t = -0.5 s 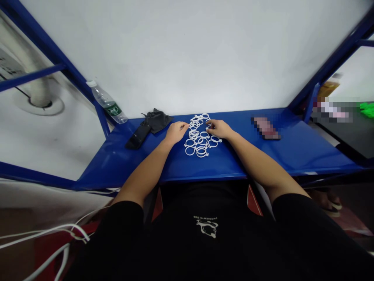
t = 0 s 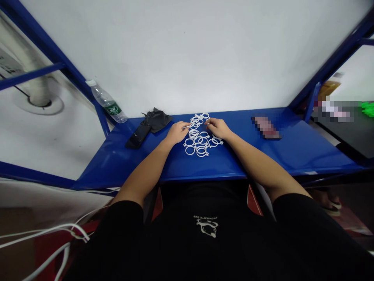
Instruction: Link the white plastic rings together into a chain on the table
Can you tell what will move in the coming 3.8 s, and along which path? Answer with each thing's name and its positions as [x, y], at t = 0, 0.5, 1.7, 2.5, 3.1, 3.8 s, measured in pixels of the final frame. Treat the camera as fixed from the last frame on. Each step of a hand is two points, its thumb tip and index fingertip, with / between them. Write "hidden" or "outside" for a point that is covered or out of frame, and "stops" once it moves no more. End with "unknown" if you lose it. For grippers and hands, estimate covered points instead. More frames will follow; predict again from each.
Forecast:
right hand: [209, 125]/[203, 125] [210, 124]/[208, 128] [214, 126]/[207, 123] [209, 123]/[209, 120] [212, 115]/[214, 116] [213, 114]/[215, 115]

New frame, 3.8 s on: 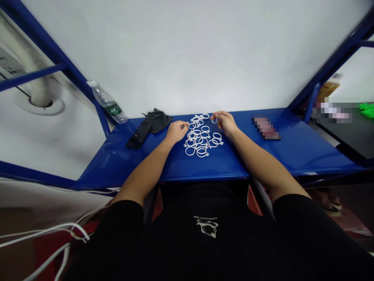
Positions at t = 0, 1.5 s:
right hand: [213, 115]/[215, 115] [212, 122]/[208, 121]

